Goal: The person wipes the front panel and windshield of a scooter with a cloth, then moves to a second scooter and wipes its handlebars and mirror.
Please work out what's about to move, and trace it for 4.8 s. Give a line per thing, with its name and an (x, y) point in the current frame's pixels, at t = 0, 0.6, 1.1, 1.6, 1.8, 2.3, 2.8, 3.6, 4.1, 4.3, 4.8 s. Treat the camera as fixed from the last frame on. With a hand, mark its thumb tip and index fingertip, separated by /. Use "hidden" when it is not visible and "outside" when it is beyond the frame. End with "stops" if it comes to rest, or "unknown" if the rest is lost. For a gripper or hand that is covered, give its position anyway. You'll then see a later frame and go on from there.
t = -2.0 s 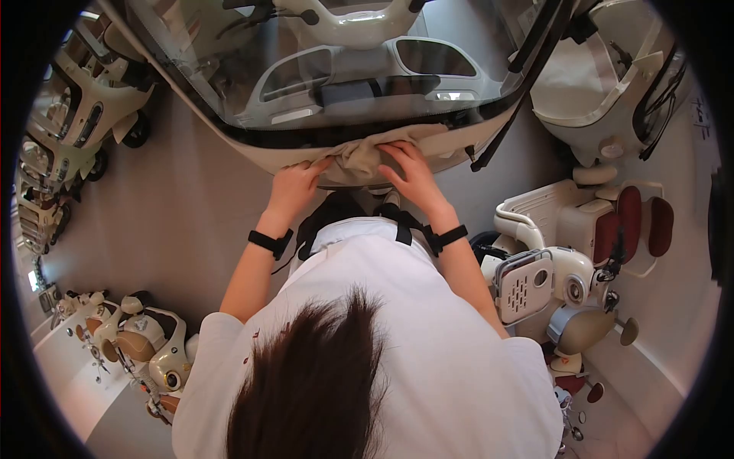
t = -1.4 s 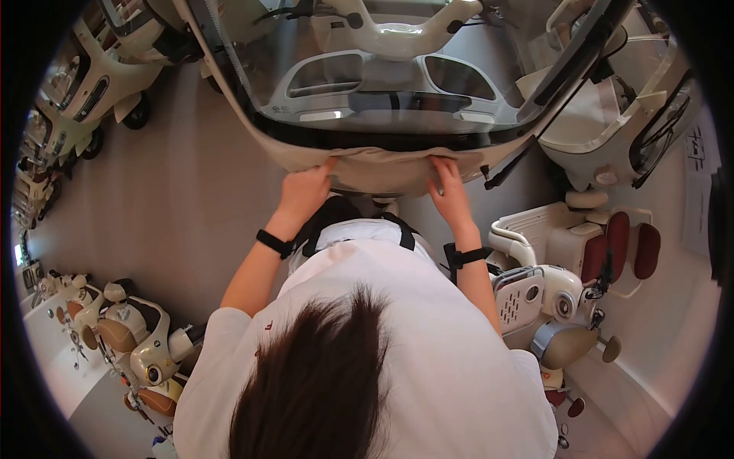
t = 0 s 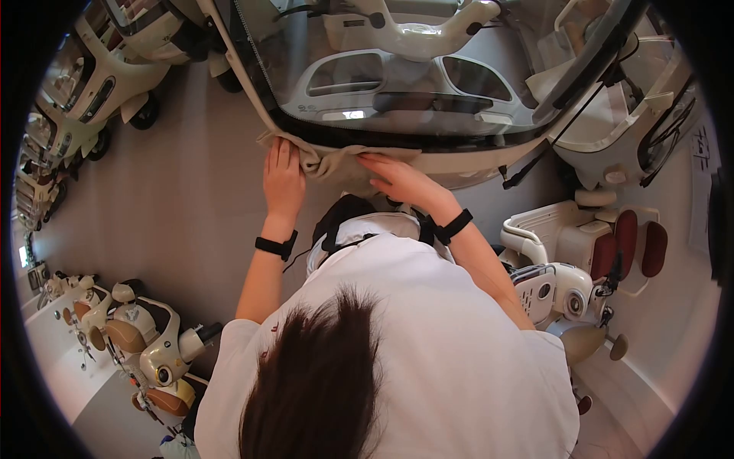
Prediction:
beige cleaning cloth: (330, 161) (446, 170) (480, 165) (437, 173) (449, 171) (418, 175) (377, 173) (358, 171) (312, 164) (328, 166) (288, 139)
left hand: (295, 164)/(294, 146) (399, 178)/(408, 166) (451, 182)/(469, 165) (384, 195)/(396, 168) (399, 192)/(409, 169) (373, 192)/(381, 171) (347, 193)/(342, 172) (324, 188)/(327, 164) (297, 174)/(296, 148) (309, 182)/(312, 157) (283, 148)/(275, 124)
right hand: (376, 182)/(360, 158) (475, 173)/(492, 153) (523, 134)/(543, 136) (468, 180)/(484, 158) (483, 169)/(505, 149) (465, 187)/(463, 161) (425, 184)/(411, 160) (405, 184)/(388, 165) (335, 182)/(316, 164) (357, 189)/(340, 167) (319, 177)/(304, 158)

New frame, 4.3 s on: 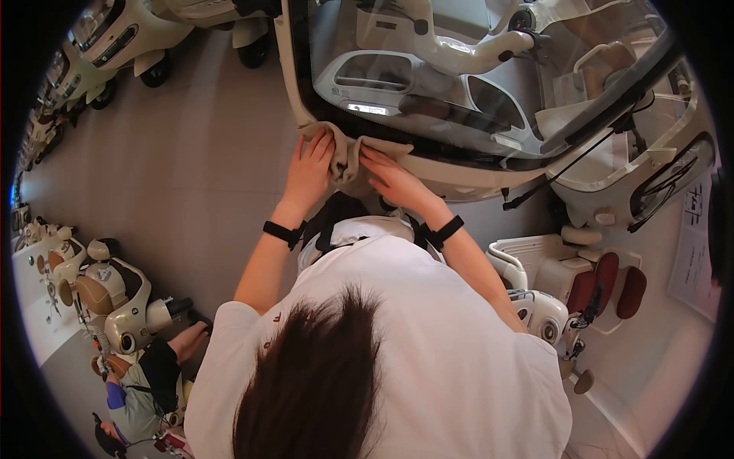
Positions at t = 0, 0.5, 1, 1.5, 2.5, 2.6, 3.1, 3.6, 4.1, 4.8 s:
beige cleaning cloth: (346, 154) (311, 120) (362, 153) (433, 171) (498, 171) (501, 170) (545, 158) (544, 158) (511, 145) (376, 105)
left hand: (323, 166)/(332, 142) (304, 128)/(302, 101) (337, 153)/(335, 124) (382, 171)/(399, 147) (446, 183)/(472, 171) (445, 182)/(473, 172) (504, 168)/(527, 167) (504, 173)/(521, 167) (455, 155)/(480, 144) (348, 129)/(342, 99)
right hand: (370, 182)/(358, 157) (333, 164)/(322, 141) (401, 188)/(387, 161) (464, 196)/(480, 174) (516, 167)/(531, 170) (524, 165)/(539, 168) (564, 144)/(581, 143) (557, 151)/(570, 152) (528, 145)/(549, 145) (407, 138)/(400, 110)

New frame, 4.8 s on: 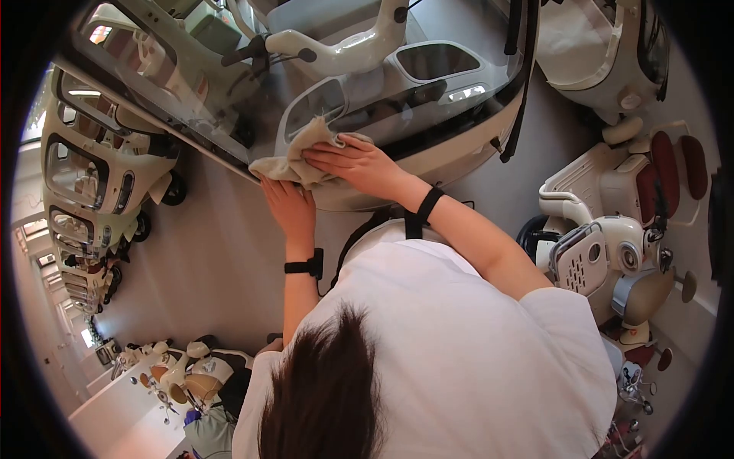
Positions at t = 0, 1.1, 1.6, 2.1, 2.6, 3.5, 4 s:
beige cleaning cloth: (300, 157) (432, 169) (462, 165) (483, 162) (471, 164) (479, 158) (476, 156)
left hand: (303, 184)/(278, 167) (374, 205)/(385, 179) (413, 196)/(436, 172) (458, 173)/(480, 158) (432, 187)/(454, 165) (446, 182)/(468, 163) (438, 183)/(464, 160)
right hand: (338, 169)/(310, 154) (479, 169)/(479, 137) (480, 178)/(494, 154) (491, 180)/(495, 157) (469, 192)/(479, 165) (476, 177)/(489, 153) (477, 165)/(484, 147)

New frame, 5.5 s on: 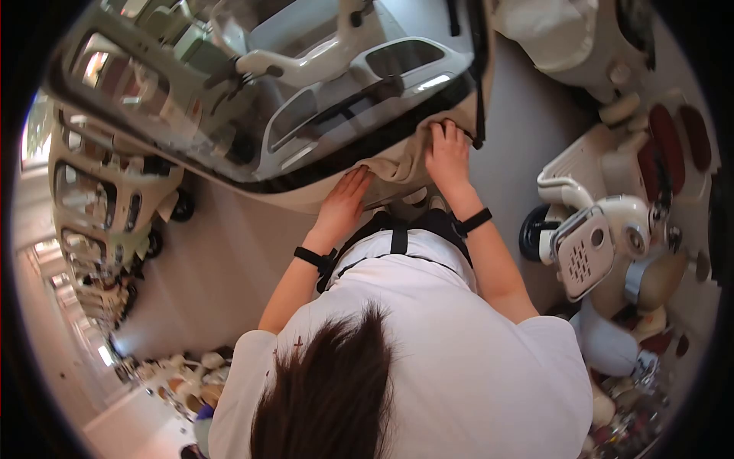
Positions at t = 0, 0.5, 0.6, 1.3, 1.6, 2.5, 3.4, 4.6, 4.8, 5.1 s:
beige cleaning cloth: (404, 160) (330, 193) (321, 197) (262, 210) (246, 201) (223, 182) (219, 184) (236, 177) (260, 186) (250, 180)
left hand: (359, 204)/(370, 175) (299, 226)/(297, 199) (288, 226)/(289, 205) (250, 221)/(251, 206) (237, 204)/(235, 186) (205, 184)/(185, 173) (194, 183)/(180, 172) (225, 191)/(207, 176) (255, 202)/(244, 183) (232, 185)/(214, 169)
right hand: (432, 146)/(433, 123) (375, 188)/(355, 166) (363, 191)/(345, 171) (285, 216)/(270, 198) (271, 216)/(258, 198) (268, 215)/(259, 194) (267, 212)/(256, 191) (285, 217)/(280, 195) (297, 220)/(295, 196) (296, 219)/(292, 195)

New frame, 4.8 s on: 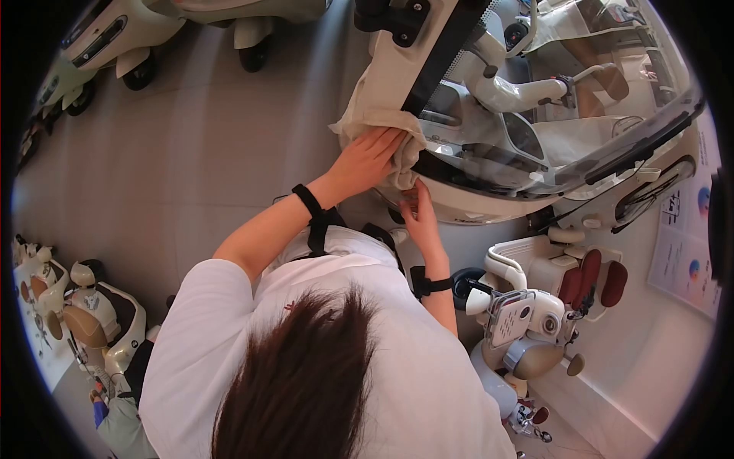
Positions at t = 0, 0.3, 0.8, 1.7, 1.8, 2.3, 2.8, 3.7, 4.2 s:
beige cleaning cloth: (396, 143) (413, 137) (425, 168) (430, 197) (438, 198) (470, 206) (429, 192) (427, 193) (440, 188)
left hand: (388, 159)/(403, 133) (411, 130)/(425, 100) (408, 179)/(427, 162) (398, 212)/(420, 197) (397, 211)/(425, 191) (436, 217)/(463, 202) (390, 218)/(416, 190) (392, 224)/(410, 192) (409, 223)/(428, 198)
right hand: (402, 204)/(413, 180) (407, 205)/(422, 181) (423, 202)/(433, 183) (430, 217)/(457, 199) (439, 215)/(465, 199) (476, 214)/(500, 208) (424, 204)/(456, 192) (421, 211)/(458, 191) (423, 208)/(450, 188)

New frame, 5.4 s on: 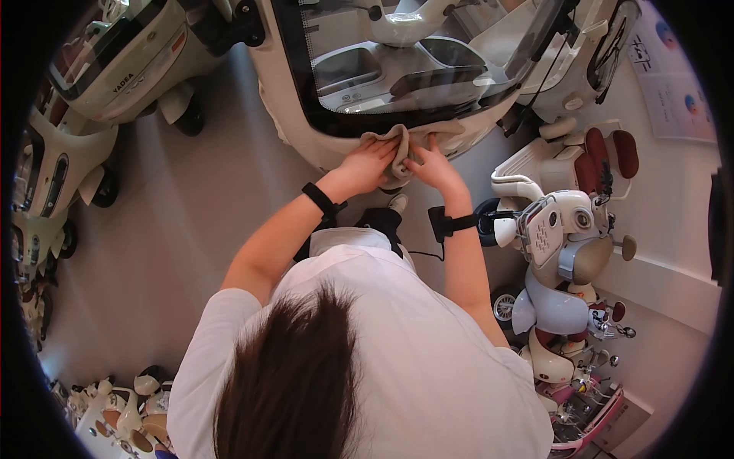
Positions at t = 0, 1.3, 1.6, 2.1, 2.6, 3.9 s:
beige cleaning cloth: (401, 153) (366, 147) (385, 146) (373, 158) (390, 151) (471, 101)
left hand: (381, 180)/(400, 144) (343, 181)/(356, 155) (365, 181)/(380, 154) (343, 189)/(358, 155) (361, 184)/(378, 145) (421, 154)/(434, 129)
right hand: (406, 164)/(408, 134) (355, 166)/(372, 155) (377, 154)/(392, 148) (375, 165)/(410, 140) (391, 155)/(418, 133) (476, 88)/(498, 63)

